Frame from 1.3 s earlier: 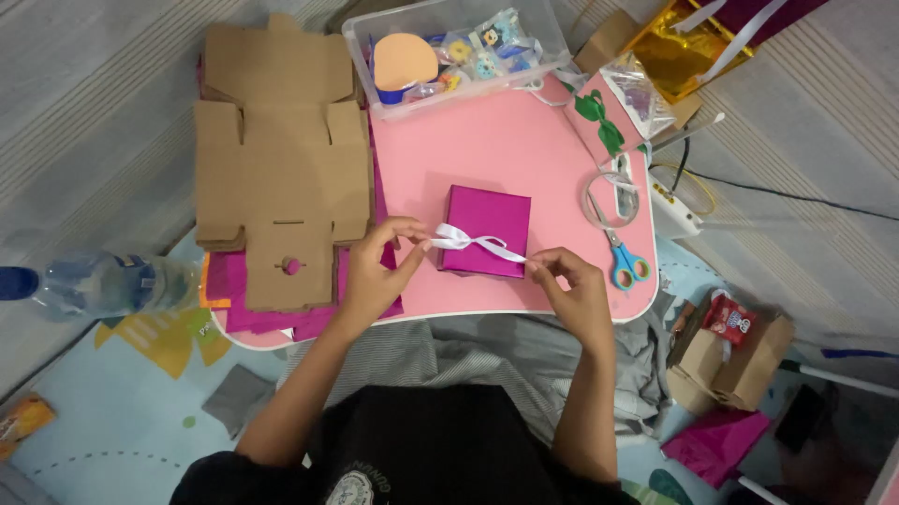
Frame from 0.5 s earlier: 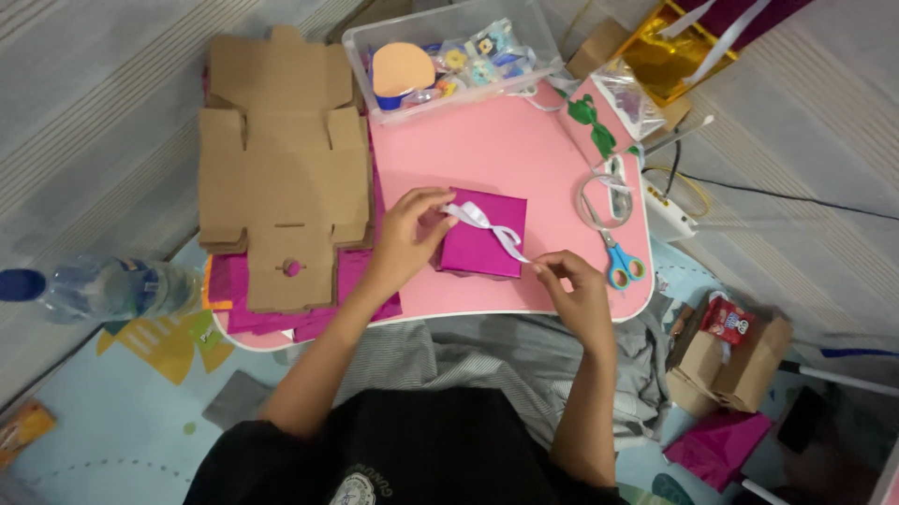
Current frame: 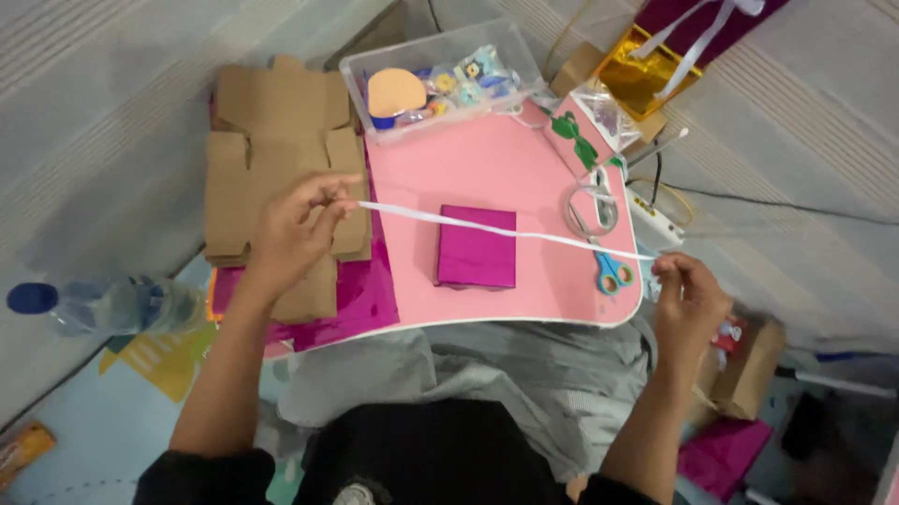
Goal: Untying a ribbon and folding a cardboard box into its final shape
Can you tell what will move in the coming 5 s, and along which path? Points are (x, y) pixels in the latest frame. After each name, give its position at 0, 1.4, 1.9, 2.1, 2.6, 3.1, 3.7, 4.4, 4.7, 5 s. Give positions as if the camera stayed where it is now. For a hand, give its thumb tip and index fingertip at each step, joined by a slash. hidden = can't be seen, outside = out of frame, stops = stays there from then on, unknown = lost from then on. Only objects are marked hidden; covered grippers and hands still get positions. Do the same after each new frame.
white satin ribbon: (503, 231) (464, 238) (475, 238) (482, 232) (524, 209) (529, 231) (523, 280) (497, 243) (490, 240) (480, 238)
left hand: (346, 203)/(354, 185) (329, 216)/(322, 185) (452, 243)/(447, 237) (449, 229)/(447, 230) (487, 200)/(499, 215) (485, 227)/(496, 241) (491, 257)/(501, 271) (482, 229)/(495, 227) (474, 222)/(487, 220) (465, 213)/(477, 215)
right hand: (667, 256)/(659, 265) (606, 247)/(616, 235) (490, 246)/(495, 234) (511, 245)/(512, 238) (570, 215)/(562, 223) (574, 239)/(568, 251) (574, 286)/(564, 289) (518, 249)/(509, 244) (510, 247)/(513, 248) (518, 237)/(512, 254)

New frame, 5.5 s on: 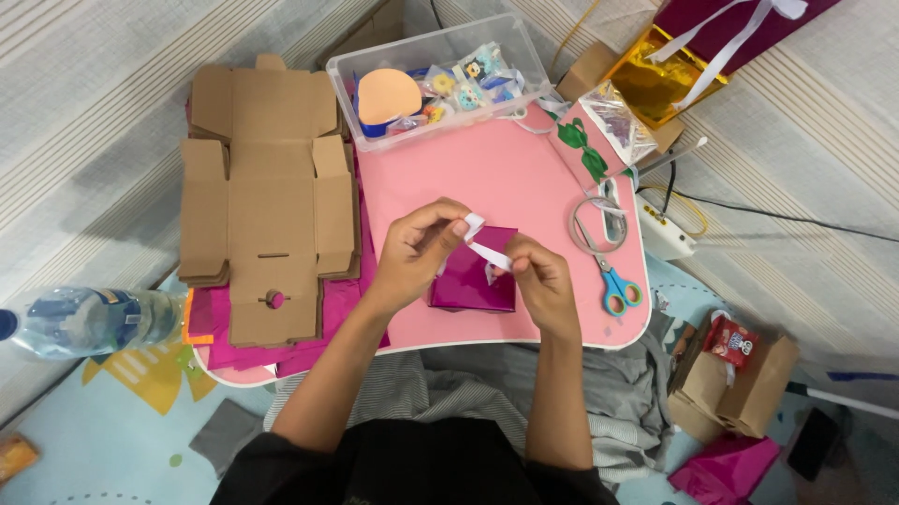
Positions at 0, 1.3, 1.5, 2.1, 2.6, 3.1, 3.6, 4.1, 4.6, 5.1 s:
white satin ribbon: (482, 250) (501, 286) (508, 294) (506, 301) (491, 290) (481, 276) (488, 282) (485, 278) (487, 288) (484, 291)
left hand: (465, 223)/(476, 227) (497, 289)/(502, 279) (501, 299)/(499, 280) (500, 304)/(511, 306) (484, 275)/(493, 278) (483, 267)/(487, 266) (482, 281)/(486, 281) (477, 277)/(486, 275) (480, 284)/(484, 283) (476, 286)/(482, 285)
right hand: (517, 260)/(496, 275) (506, 292)/(500, 288) (509, 300)/(521, 304) (498, 296)/(509, 279) (488, 298)/(502, 297) (487, 283)/(484, 282) (489, 283)/(491, 276) (486, 282)/(492, 279) (486, 288)/(496, 290) (484, 297)/(493, 291)

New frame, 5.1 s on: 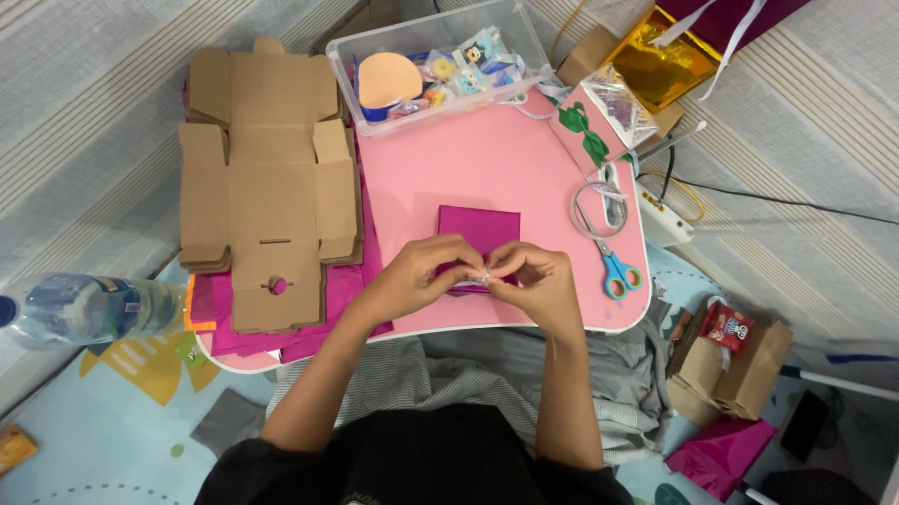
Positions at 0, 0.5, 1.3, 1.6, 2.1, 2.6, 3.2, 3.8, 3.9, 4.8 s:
white satin ribbon: (482, 278) (482, 280) (492, 275) (496, 266) (501, 266) (501, 254) (500, 259) (501, 257) (495, 265) (498, 265)
left hand: (473, 272)/(479, 271) (473, 272)/(476, 273) (475, 275)/(483, 274) (482, 284)/(487, 279) (492, 289)/(494, 282) (496, 270)/(497, 254) (496, 271)/(498, 262) (489, 275)/(488, 263) (489, 274)/(487, 263) (478, 279)/(484, 264)
right hand: (482, 283)/(491, 277) (480, 285)/(492, 275) (503, 266)/(517, 236) (517, 248)/(538, 231) (519, 239)/(539, 225) (502, 248)/(514, 235) (502, 250)/(499, 250) (497, 258)/(500, 253) (500, 256)/(502, 256) (521, 245)/(522, 251)

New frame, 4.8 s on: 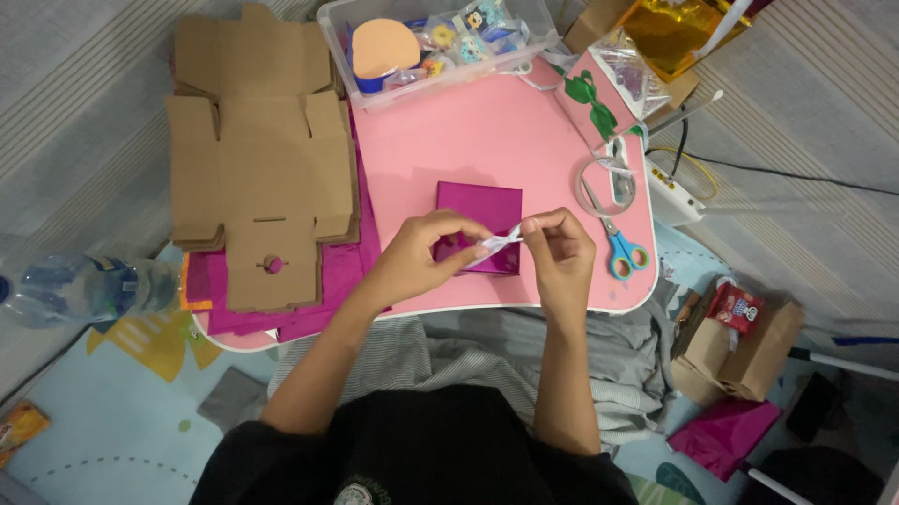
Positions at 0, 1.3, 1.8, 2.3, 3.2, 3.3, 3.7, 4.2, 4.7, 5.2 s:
white satin ribbon: (500, 241) (501, 234) (497, 239) (492, 233) (493, 234) (491, 240) (480, 246) (472, 256) (486, 252) (492, 229)
left hand: (479, 256)/(486, 240) (497, 245)/(500, 238) (491, 247)/(495, 239) (484, 260)/(493, 216) (468, 252)/(482, 242) (462, 254)/(477, 250) (454, 253)/(462, 240) (457, 262)/(448, 262) (473, 279)/(468, 211) (478, 245)/(486, 228)
right hand: (525, 220)/(526, 227) (523, 222)/(521, 231) (531, 222)/(528, 232) (503, 229)/(505, 226) (507, 231)/(513, 217) (504, 236)/(503, 224) (507, 249)/(511, 223) (482, 273)/(489, 235) (486, 264)/(504, 221) (496, 255)/(543, 191)

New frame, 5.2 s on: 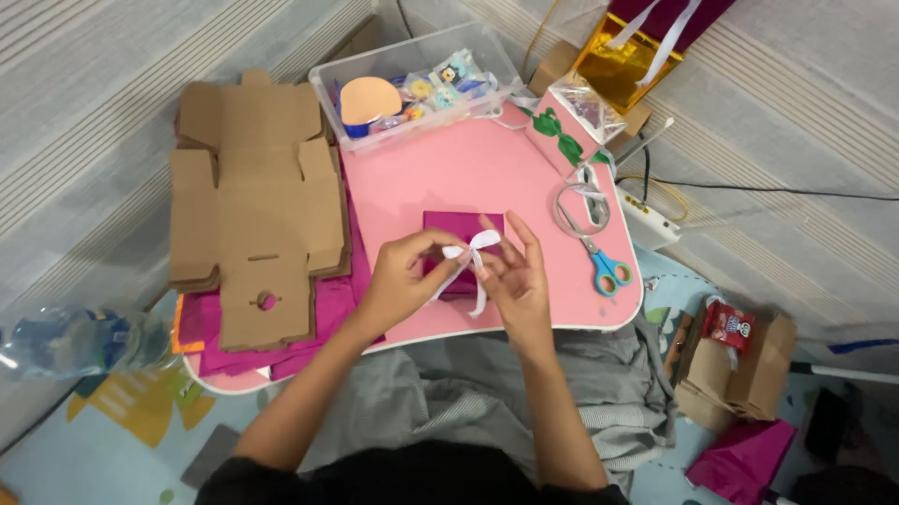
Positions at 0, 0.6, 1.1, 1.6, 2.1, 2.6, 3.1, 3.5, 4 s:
white satin ribbon: (472, 250) (486, 190) (484, 195) (485, 216) (482, 216) (482, 214) (480, 214) (481, 215) (489, 218)
left hand: (461, 265)/(466, 248) (474, 192)/(477, 182) (475, 204)/(474, 170) (475, 214)/(484, 199) (473, 221)/(475, 182) (480, 223)/(479, 196) (475, 219)/(469, 199) (477, 224)/(473, 202) (465, 200)/(469, 187)
right hand: (478, 273)/(515, 213) (505, 221)/(512, 187) (484, 215)/(488, 201) (476, 224)/(489, 223) (478, 221)/(491, 227) (479, 220)/(495, 228) (488, 218)/(493, 215) (506, 213)/(502, 214) (518, 208)/(519, 228)

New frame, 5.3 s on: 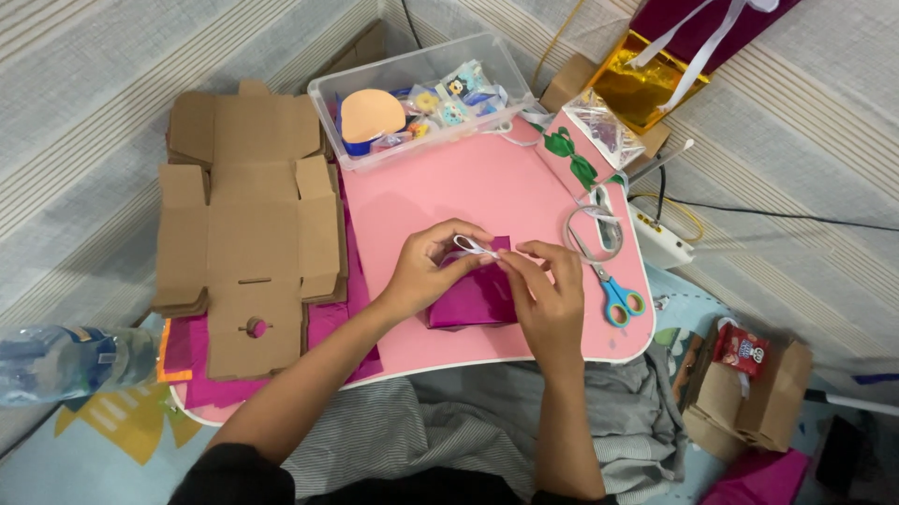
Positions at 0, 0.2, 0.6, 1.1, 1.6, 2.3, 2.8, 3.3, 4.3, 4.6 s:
left hand: (494, 261)/(494, 237) (494, 263)/(494, 241) (493, 265)/(494, 243) (490, 265)/(492, 242) (489, 267)/(494, 245) (488, 266)/(494, 245) (490, 268)/(492, 242) (476, 245)/(488, 238) (457, 229)/(479, 236) (465, 277)/(471, 258)
right hand: (501, 260)/(502, 253) (506, 260)/(503, 253) (508, 261)/(506, 258) (505, 263)/(506, 259) (501, 270)/(500, 264) (506, 266)/(511, 278) (507, 266)/(520, 271) (511, 256)/(529, 242) (533, 244)/(550, 222) (519, 255)/(546, 215)

